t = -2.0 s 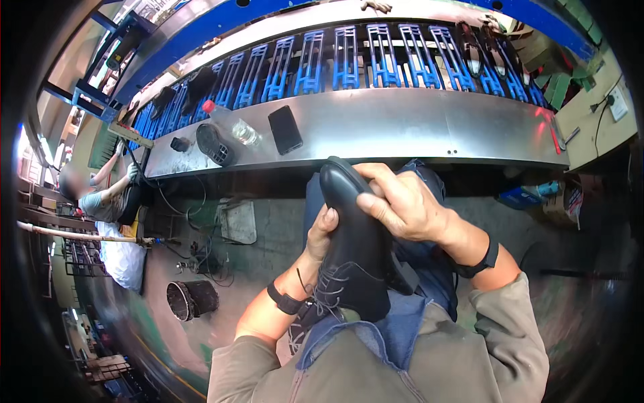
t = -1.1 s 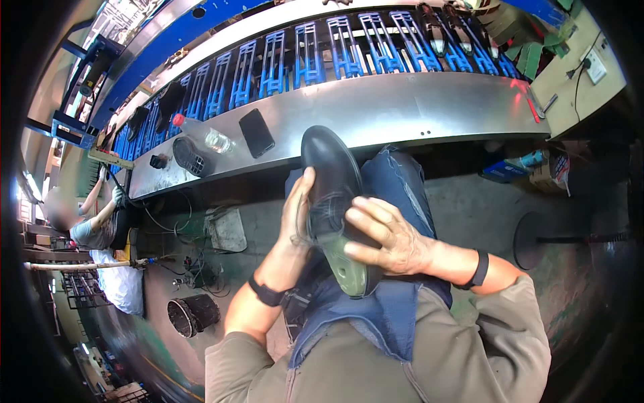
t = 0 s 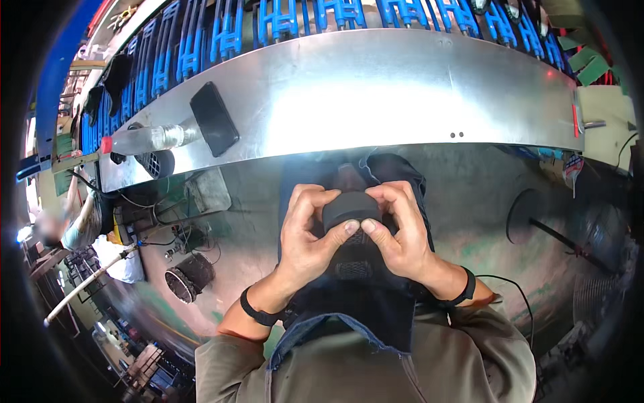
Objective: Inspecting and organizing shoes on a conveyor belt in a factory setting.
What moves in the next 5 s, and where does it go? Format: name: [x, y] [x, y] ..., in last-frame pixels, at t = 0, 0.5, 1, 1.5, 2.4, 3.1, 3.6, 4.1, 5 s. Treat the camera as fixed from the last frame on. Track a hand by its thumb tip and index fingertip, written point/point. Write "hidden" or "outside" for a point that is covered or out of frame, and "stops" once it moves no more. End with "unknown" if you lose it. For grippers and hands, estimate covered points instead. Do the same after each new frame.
black leather shoe on green last: [351, 227] [350, 241] [372, 383] [318, 311] [437, 255] [230, 18] hidden hidden hidden
black leather shoe on green last: outside outside outside outside hidden outside [506, 85] [516, 85] [516, 85]
left hand: [356, 226]/[339, 197] [341, 221]/[319, 190] [358, 297]/[352, 254] [304, 268]/[312, 227] [396, 271]/[410, 229] [236, 31]/[209, 17] [552, 62]/[582, 34] unknown
right hand: [363, 223]/[371, 193] [335, 187]/[334, 188] [459, 249]/[432, 222] [327, 263]/[340, 216] [478, 209]/[447, 212] [446, 2]/outside [499, 135]/[520, 121] unknown

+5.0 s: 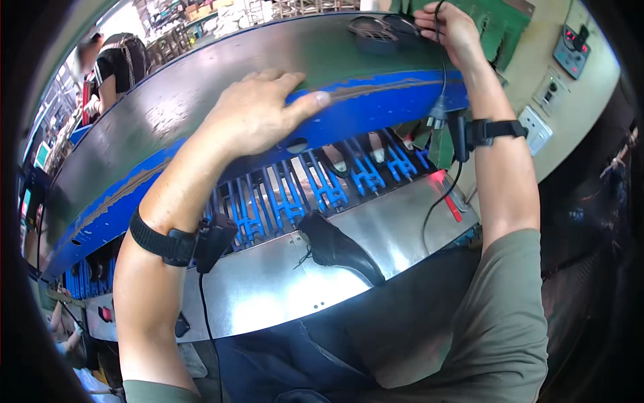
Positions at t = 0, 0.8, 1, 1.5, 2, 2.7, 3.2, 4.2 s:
black leather shoe on green last: [339, 249] [339, 249] [339, 249] [332, 244] [326, 240] outside [313, 391] outside
black rubber sole: [377, 32] [377, 32] [377, 29] [247, 156] [231, 371] [228, 384] [229, 393] outside
black power cord with plug: [438, 111] hidden hidden hidden [498, 168] stops
left hand: [320, 98]/[291, 76] [316, 121]/[293, 77] [321, 122]/[295, 75] [182, 95]/[221, 83] [210, 362]/[208, 353] [172, 372]/[195, 363] [168, 376]/[194, 377] outside
right hand: [441, 14]/[430, 12] [432, 41]/[431, 25] [399, 40]/[407, 32] [293, 301]/[311, 296] [348, 270]/[355, 243] [305, 391]/[311, 365] [328, 395]/[311, 386] outside

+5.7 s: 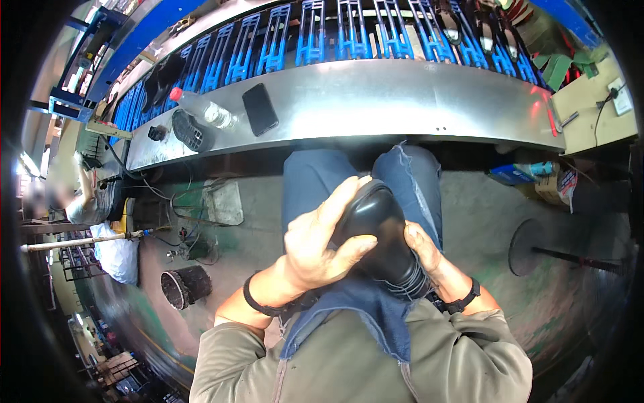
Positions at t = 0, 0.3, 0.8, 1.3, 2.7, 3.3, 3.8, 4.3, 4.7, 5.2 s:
black leather shoe on green last: [380, 240] [407, 227] [397, 230] [311, 221] [329, 220] [352, 158] [366, 142] [366, 143] [359, 222] [332, 191]
black rubber sole: [354, 205] [385, 190] [387, 194] [352, 199] [339, 278] [364, 210] [369, 169] [369, 181] [369, 250] hidden
left hand: [378, 244]/[353, 180] [401, 238]/[381, 164] [396, 249]/[384, 164] [295, 180]/[321, 168] [299, 170]/[325, 166] [370, 212]/[351, 174] [372, 172]/[357, 151] [369, 177]/[368, 148] [368, 211]/[376, 182] [328, 161]/[307, 114]
right hand: [406, 232]/[370, 228] [427, 198]/[383, 203] [413, 188]/[369, 188] [351, 229]/[366, 220] [323, 243]/[296, 204] [374, 172]/[375, 143] [374, 171]/[379, 146] [385, 152]/[370, 136] [375, 214]/[355, 206] [355, 159]/[371, 102]

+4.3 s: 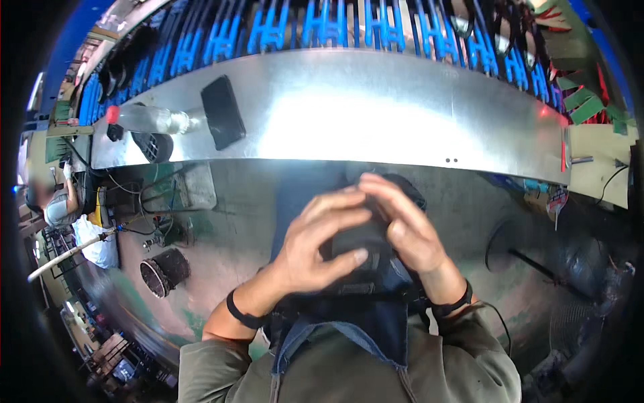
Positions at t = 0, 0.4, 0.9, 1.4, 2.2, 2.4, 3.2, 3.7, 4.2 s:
black leather shoe on green last: [360, 237] [352, 299] [328, 284] [348, 258] [312, 233] [317, 237] [396, 192] [227, 31] [113, 75]
black leather shoe on green last: [460, 15] [460, 15] [460, 15] [460, 15] [460, 15] [460, 15] [460, 15] [430, 2] [469, 95]
black rubber sole: [357, 267] [351, 340] hidden hidden hidden [343, 249] hidden hidden hidden
left hand: [358, 256]/[360, 216] [354, 314]/[367, 276] [308, 313]/[272, 209] [360, 270]/[341, 221] [315, 255]/[303, 221] [271, 244]/[310, 230] [376, 237]/[391, 169] [244, 18]/[226, 18] [474, 33]/[500, 0]
right hand: [383, 234]/[365, 193] [362, 317]/[339, 300] [344, 281]/[381, 202] [362, 264]/[365, 216] [335, 263]/[351, 218] [390, 294]/[387, 256] [478, 167]/[442, 163] [412, 16]/outside [463, 141]/[477, 117]

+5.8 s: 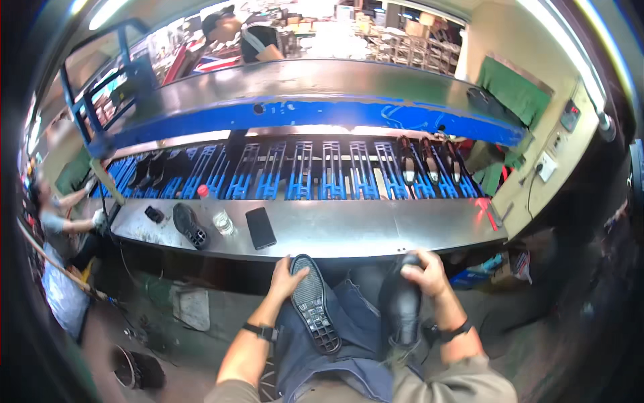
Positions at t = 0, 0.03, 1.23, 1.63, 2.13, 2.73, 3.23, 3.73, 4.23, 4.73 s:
black leather shoe on green last: [401, 307] [394, 312] [375, 302] [372, 302] [375, 303] [377, 306] [393, 292] [380, 292] [328, 288] [353, 297]
black rubber sole: [315, 304] [315, 304] [342, 294] [341, 295] [344, 297] [337, 309] [365, 286] [371, 280] [348, 277] [369, 303]
left hand: [301, 270]/[290, 263] [305, 266]/[296, 261] [324, 278]/[355, 286] [323, 281]/[355, 288] [325, 287]/[356, 291] [354, 327]/[343, 287] [378, 314]/[358, 269] [369, 300]/[362, 266] [316, 281]/[326, 266] [338, 285]/[328, 255]
right hand: [404, 263]/[408, 249] [398, 274]/[402, 262] [390, 322]/[356, 323] [383, 324]/[353, 323] [384, 324]/[355, 328] [383, 329]/[357, 332] [406, 294]/[371, 303] [402, 288]/[365, 301] [339, 323]/[345, 305] [341, 289]/[347, 255]

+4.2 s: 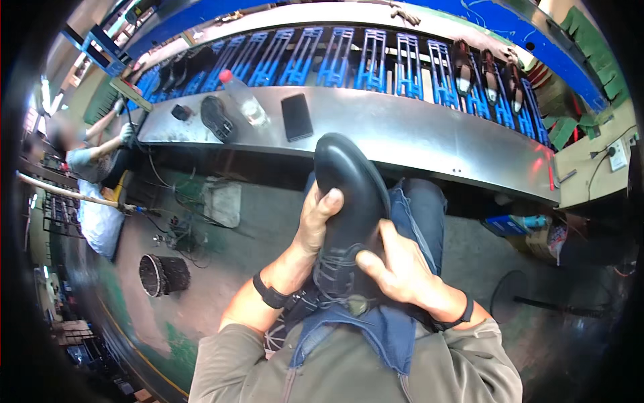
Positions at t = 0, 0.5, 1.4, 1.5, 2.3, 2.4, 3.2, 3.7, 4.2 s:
black leather shoe on green last: [348, 217] [367, 237] [362, 245] [363, 246] [376, 217] [377, 227] [386, 195] [389, 183] [396, 219]
black rubber sole: [382, 196] [399, 241] [382, 229] [383, 230] [377, 274] [376, 279] [384, 218] [388, 204] [395, 242]
left hand: [338, 197]/[358, 175] [366, 209]/[362, 160] [352, 185]/[350, 160] [351, 184]/[351, 161] [358, 174]/[373, 179] [352, 181]/[362, 184] [386, 199]/[378, 180] [389, 195]/[384, 171] [393, 256]/[395, 188]
right hand: [359, 255]/[372, 231] [370, 214]/[386, 166] [372, 234]/[376, 186] [373, 236]/[374, 187] [385, 266]/[369, 248] [386, 257]/[387, 224] [398, 203]/[403, 182] [397, 193]/[410, 162] [402, 241]/[396, 189]

